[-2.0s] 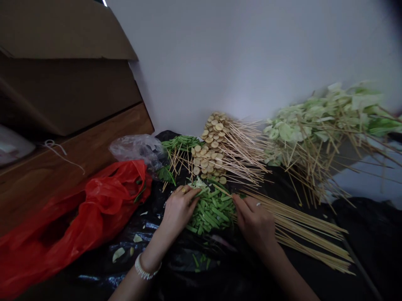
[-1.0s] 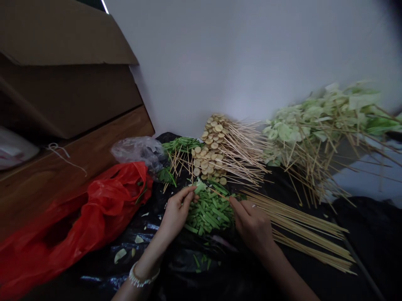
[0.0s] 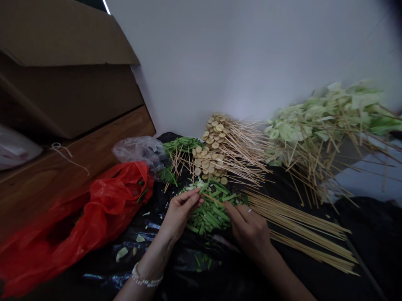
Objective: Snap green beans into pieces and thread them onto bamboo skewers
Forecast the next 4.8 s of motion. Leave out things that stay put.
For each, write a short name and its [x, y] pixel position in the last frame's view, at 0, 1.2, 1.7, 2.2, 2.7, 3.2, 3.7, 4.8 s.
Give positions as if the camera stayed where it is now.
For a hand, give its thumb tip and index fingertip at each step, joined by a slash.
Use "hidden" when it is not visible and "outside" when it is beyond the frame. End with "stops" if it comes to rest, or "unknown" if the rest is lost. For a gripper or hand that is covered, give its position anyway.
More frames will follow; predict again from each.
bamboo skewer: [220, 203] [221, 210] [222, 209] [236, 196] [233, 197] [223, 205] stops
green bean piece: [202, 191] [203, 200] [220, 210] [232, 194] [229, 196] [219, 203] stops
left hand: [201, 196]/[201, 190] [204, 201]/[204, 196] [222, 214]/[219, 211] [220, 207]/[224, 205] [217, 207]/[219, 206] [202, 193]/[201, 189] [200, 193]/[200, 188] [197, 190]/[196, 187]
right hand: [236, 212]/[225, 203] [230, 220]/[224, 210] [229, 220]/[223, 211] [243, 203]/[240, 196] [240, 205]/[236, 197] [233, 213]/[225, 204] stops

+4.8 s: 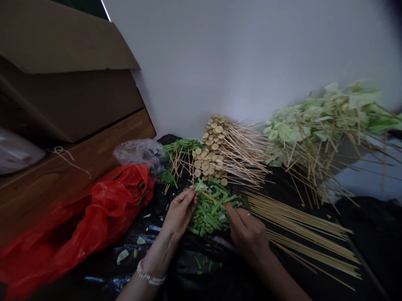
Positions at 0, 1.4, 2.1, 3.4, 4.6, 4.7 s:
bamboo skewer: [222, 206] [220, 209] [239, 194] [223, 204] stops
green bean piece: [219, 204] [217, 205] [235, 192] [219, 202] stops
green bean piece: [197, 189] [214, 203] [233, 190] [217, 200] stops
left hand: [196, 192]/[195, 189] [214, 207]/[215, 212] [217, 198]/[217, 196] [199, 192]/[198, 191] stops
right hand: [235, 216]/[225, 205] [231, 220]/[222, 209] [248, 203]/[243, 193] [236, 214]/[226, 204] [235, 217]/[225, 206] [235, 217]/[224, 207]

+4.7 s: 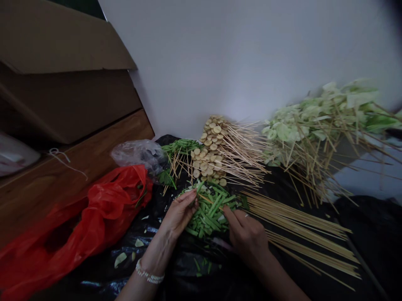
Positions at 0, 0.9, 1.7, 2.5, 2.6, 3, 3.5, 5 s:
bamboo skewer: [221, 208] [220, 211] [234, 198] [240, 193] [239, 194] [227, 203] [225, 205] [239, 195]
green bean piece: [217, 205] [216, 208] [230, 196] [236, 191] [235, 192] [223, 201] [221, 203] [235, 192]
green bean piece: [215, 203] [213, 207] [227, 194] [235, 188] [233, 189] [220, 199] [218, 201] [233, 191]
green bean piece: [197, 191] [200, 194] [225, 193] [232, 186] [231, 187] [218, 198] [216, 199] [230, 189]
green bean piece: hidden hidden hidden hidden hidden [202, 184] [201, 187] [226, 185]
left hand: [198, 195]/[196, 191] [201, 199]/[199, 195] [212, 200]/[212, 194] [224, 199]/[229, 201] [219, 199]/[224, 197] [202, 191]/[202, 186] [200, 190]/[202, 188] [203, 193]/[206, 190]
right hand: [234, 218]/[224, 208] [232, 219]/[223, 210] [243, 209]/[236, 198] [248, 202]/[243, 193] [246, 203]/[241, 194] [237, 212]/[230, 203] [236, 214]/[227, 204] [247, 205]/[241, 196]

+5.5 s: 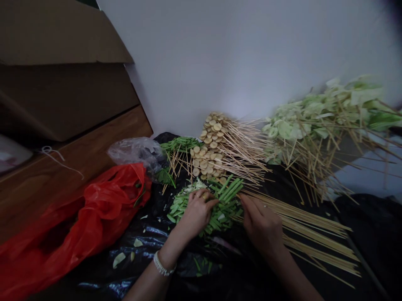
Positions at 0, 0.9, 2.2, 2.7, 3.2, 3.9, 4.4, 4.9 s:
bamboo skewer: [237, 195] [225, 204] [224, 206] [225, 204] [231, 200] [228, 201] [224, 205] [224, 206]
green bean piece: [234, 192] [221, 201] [220, 203] [221, 202] [226, 197] [224, 199] [219, 203] [219, 203]
green bean piece: [231, 191] [218, 200] [217, 202] [218, 200] [224, 196] [222, 197] [217, 200] [216, 201]
green bean piece: [229, 189] [216, 198] [215, 200] [216, 199] [221, 193] [219, 195] [214, 199] [214, 200]
green bean piece: [225, 186] [212, 196] [212, 198] [213, 197] [217, 191] [215, 193] [210, 197] [211, 197]
green bean piece: hidden [199, 185] [203, 191] [209, 195] [215, 189] [212, 191] [208, 196] [208, 196]
left hand: [209, 206]/[221, 202] [201, 191]/[201, 185] [203, 194]/[202, 192] [207, 196]/[207, 193] [212, 231]/[215, 223] [198, 189]/[199, 189] stops
right hand: [244, 203]/[240, 195] [234, 212]/[228, 204] [236, 216]/[226, 206] [237, 214]/[227, 204] [239, 209]/[232, 199] [239, 211]/[231, 202] [234, 215]/[225, 205] [235, 217]/[225, 207]

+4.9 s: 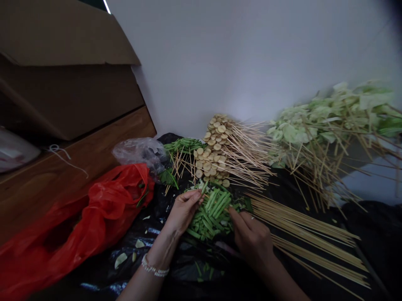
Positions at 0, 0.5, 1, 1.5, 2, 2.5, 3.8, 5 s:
bamboo skewer: [227, 209] [226, 211] [226, 210] [227, 199] [235, 197] [224, 203] [220, 206] [221, 206]
green bean piece: [222, 206] [221, 208] [221, 207] [203, 182] [215, 175] [204, 189] [201, 194] [201, 197]
green bean piece: [220, 204] [219, 206] [219, 205] [202, 180] [213, 173] [202, 187] [198, 192] [198, 195]
green bean piece: [217, 202] [216, 204] [216, 203] [200, 178] [211, 171] [199, 186] [196, 191] [196, 194]
green bean piece: [214, 200] [213, 202] [214, 201] [197, 176] [208, 168] [197, 183] [193, 189] [193, 191]
green bean piece: [212, 198] [211, 200] [211, 198] [195, 174] [206, 165] [194, 182] [190, 188] [190, 190]
green bean piece: [204, 189] [208, 197] [209, 196] [193, 171] [204, 163] [192, 179] [188, 186] [187, 188]
left hand: [202, 194]/[201, 192] [207, 199]/[207, 197] [210, 202]/[208, 197] [188, 185]/[195, 185] [201, 219]/[212, 217] [188, 188]/[187, 184] [181, 185]/[180, 180] [185, 187]/[184, 186]
right hand: [239, 220]/[229, 210] [239, 222]/[228, 211] [237, 221]/[228, 209] [239, 213]/[234, 207] [244, 210]/[240, 205] [237, 216]/[230, 206] [237, 218]/[228, 208] [242, 220]/[228, 208]

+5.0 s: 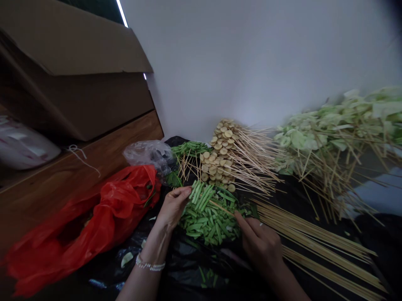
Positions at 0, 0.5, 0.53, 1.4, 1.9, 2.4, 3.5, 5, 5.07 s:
bamboo skewer: [227, 211] [229, 207] [230, 207] [215, 200] [174, 157] [174, 170] hidden hidden hidden
green bean piece: [207, 200] [211, 194] [212, 192] hidden hidden hidden hidden hidden hidden
green bean piece: [205, 198] [208, 191] [209, 189] hidden hidden hidden hidden hidden hidden
green bean piece: [202, 196] [206, 190] [207, 187] hidden hidden hidden hidden hidden hidden
green bean piece: [199, 194] [202, 187] [204, 185] hidden hidden hidden hidden hidden hidden
green bean piece: [197, 192] [200, 185] [201, 182] hidden hidden hidden hidden hidden hidden
green bean piece: [194, 191] [197, 183] [199, 181] hidden hidden hidden hidden hidden hidden
bamboo skewer: hidden hidden hidden hidden hidden hidden [256, 201] [251, 199] [246, 202]
left hand: [192, 190]/[191, 188] [184, 182]/[191, 182] [187, 184]/[193, 184] [214, 193]/[218, 189] [174, 158]/[178, 159] [171, 159]/[170, 158] [227, 212]/[227, 214] [218, 201]/[228, 197] [223, 203]/[230, 199]
right hand: [248, 226]/[234, 212] [244, 223]/[236, 211] [245, 222]/[239, 210] [235, 227]/[229, 211] [234, 228]/[229, 215] [256, 210]/[252, 202] [266, 216]/[260, 216] [259, 210]/[255, 202] [257, 213]/[251, 204]

